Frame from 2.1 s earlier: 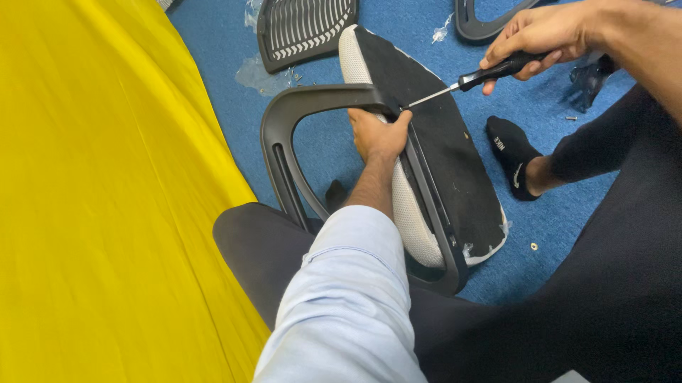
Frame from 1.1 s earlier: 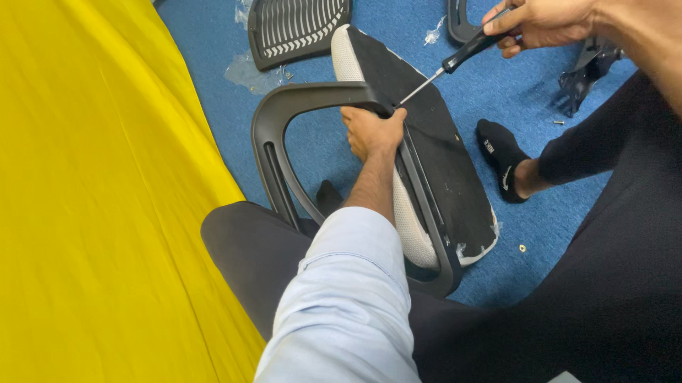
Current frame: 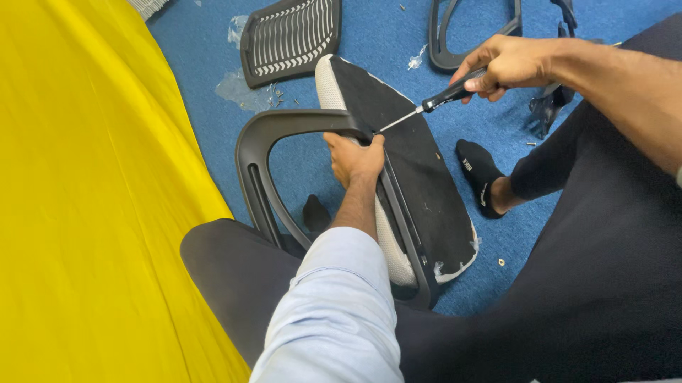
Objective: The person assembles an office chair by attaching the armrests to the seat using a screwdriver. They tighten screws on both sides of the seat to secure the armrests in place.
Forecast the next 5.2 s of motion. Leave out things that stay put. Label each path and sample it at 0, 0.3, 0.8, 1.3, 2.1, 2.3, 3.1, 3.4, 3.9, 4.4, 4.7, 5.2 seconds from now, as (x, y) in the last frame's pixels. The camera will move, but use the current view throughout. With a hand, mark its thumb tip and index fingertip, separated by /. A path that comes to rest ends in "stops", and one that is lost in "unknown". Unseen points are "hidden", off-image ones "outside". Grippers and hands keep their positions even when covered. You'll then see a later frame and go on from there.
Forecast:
right hand: (466, 91)/(455, 88) (459, 81)/(457, 94) (457, 61)/(455, 73) (456, 66)/(478, 92) (455, 79)/(453, 85) (454, 70)/(458, 89) (460, 70)/(468, 93) (455, 87)/(456, 85) (449, 80)/(468, 102) (450, 89)/(449, 86) (444, 74)/(459, 94) (448, 80)/(455, 93)

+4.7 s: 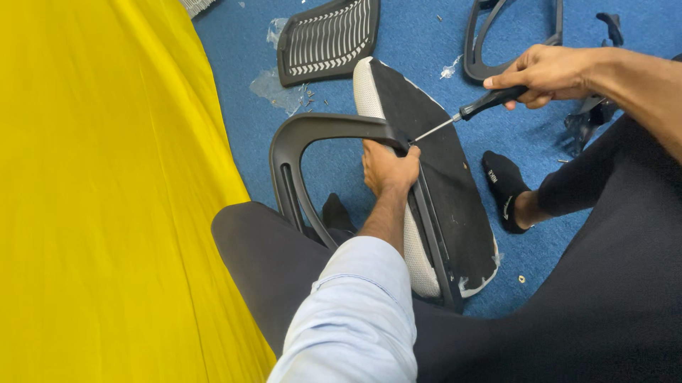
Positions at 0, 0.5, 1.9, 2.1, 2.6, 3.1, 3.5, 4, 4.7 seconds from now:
right hand: (491, 84)/(503, 105) (496, 90)/(500, 103) (494, 88)/(499, 102) (494, 80)/(501, 99) (500, 91)/(500, 105) (496, 100)/(491, 104) (492, 88)/(497, 107) (494, 95)/(487, 100) (493, 91)/(487, 99)

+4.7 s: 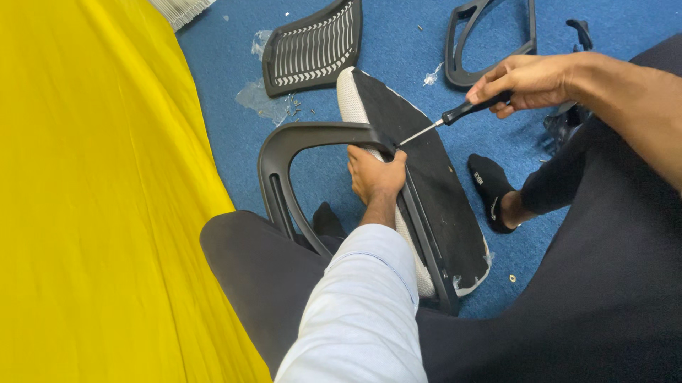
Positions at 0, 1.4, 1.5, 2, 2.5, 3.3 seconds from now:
right hand: (473, 95)/(468, 102) (477, 106)/(473, 111) (472, 104)/(482, 118) (475, 104)/(465, 101) (473, 91)/(482, 111) (479, 90)/(482, 102)

